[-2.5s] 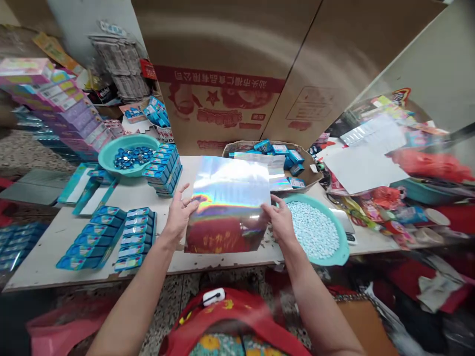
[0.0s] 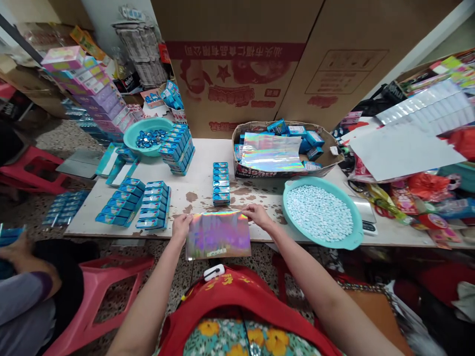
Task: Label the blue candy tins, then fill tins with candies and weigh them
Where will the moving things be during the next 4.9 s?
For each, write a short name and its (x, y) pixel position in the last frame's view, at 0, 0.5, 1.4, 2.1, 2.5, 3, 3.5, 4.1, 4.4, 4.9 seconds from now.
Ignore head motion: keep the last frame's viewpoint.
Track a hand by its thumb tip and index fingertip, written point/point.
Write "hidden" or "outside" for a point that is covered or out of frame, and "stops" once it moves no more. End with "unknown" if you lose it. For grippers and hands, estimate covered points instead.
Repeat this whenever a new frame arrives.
holographic sticker sheet: (218, 235) (222, 229) (242, 224) (233, 223) (230, 229) (227, 228) (225, 221) stops
left hand: (192, 216)/(192, 222) (233, 213)/(234, 209) (250, 199)/(250, 204) (238, 206)/(243, 207) (245, 208)/(244, 210) (244, 207)/(243, 211) (244, 206)/(247, 202) (212, 193)/(213, 193) (211, 202)/(213, 195) (238, 212)/(238, 207)
right hand: (242, 213)/(243, 215) (246, 212)/(243, 212) (257, 204)/(256, 205) (248, 212)/(251, 202) (253, 207)/(250, 205) (250, 222)/(248, 217) (256, 203)/(258, 208) (223, 193)/(224, 195) (226, 192)/(230, 193) (245, 218)/(249, 216)

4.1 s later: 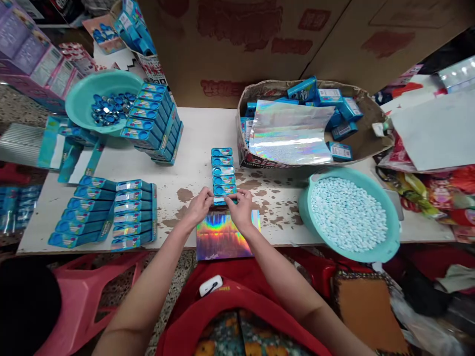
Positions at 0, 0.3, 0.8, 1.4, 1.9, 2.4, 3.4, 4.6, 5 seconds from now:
left hand: (212, 197)/(213, 197) (210, 206)/(213, 195) (247, 217)/(245, 208) (245, 211)/(246, 211) (260, 222)/(260, 220) (214, 190)/(213, 186) (241, 216)/(239, 211) (250, 213)/(249, 215) (210, 177)/(210, 175)
right hand: (228, 196)/(229, 198) (231, 195)/(236, 194) (255, 223)/(259, 219) (254, 228)/(252, 224) (270, 218)/(272, 222) (227, 186)/(228, 189) (247, 225)/(253, 212) (262, 208)/(263, 212) (226, 176)/(227, 177)

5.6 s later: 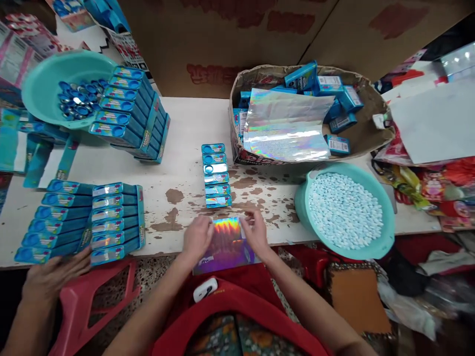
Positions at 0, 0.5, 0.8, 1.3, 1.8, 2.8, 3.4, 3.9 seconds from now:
left hand: (213, 220)/(212, 219) (229, 220)/(230, 221) (228, 218)/(229, 218) (214, 196)/(212, 194) (210, 189)/(210, 188) (198, 186)/(198, 183) (222, 221)/(221, 223) (219, 216)/(219, 219)
right hand: (243, 215)/(244, 208) (236, 233)/(235, 222) (248, 230)/(249, 233) (225, 191)/(231, 195) (224, 180)/(228, 184) (229, 172)/(234, 170) (232, 226)/(234, 215) (233, 232)/(233, 234)

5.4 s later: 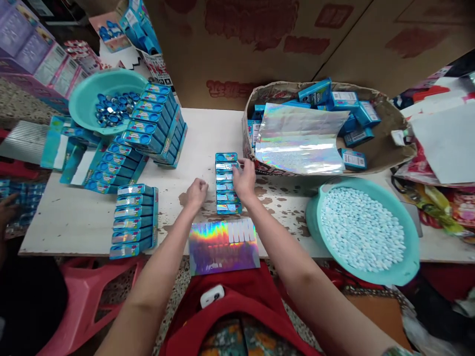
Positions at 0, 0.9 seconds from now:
left hand: (209, 188)/(208, 189) (217, 224)/(216, 225)
right hand: (239, 171)/(239, 165) (225, 240)/(223, 230)

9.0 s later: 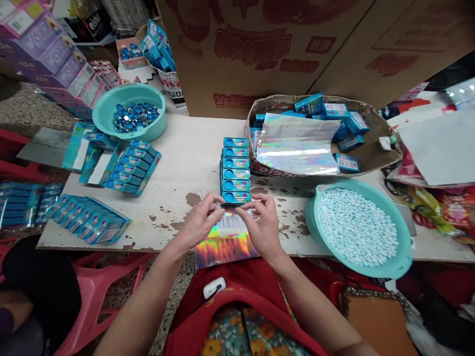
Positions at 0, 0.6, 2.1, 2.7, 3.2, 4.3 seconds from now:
left hand: (225, 210)/(226, 207) (215, 205)/(217, 203) (222, 188)/(222, 191) (199, 192)/(203, 193) (216, 207)/(217, 209) (215, 184)/(215, 182)
right hand: (240, 208)/(241, 210) (251, 195)/(254, 193) (234, 186)/(235, 191) (235, 192)/(238, 196) (230, 201)/(234, 204) (238, 183)/(241, 186)

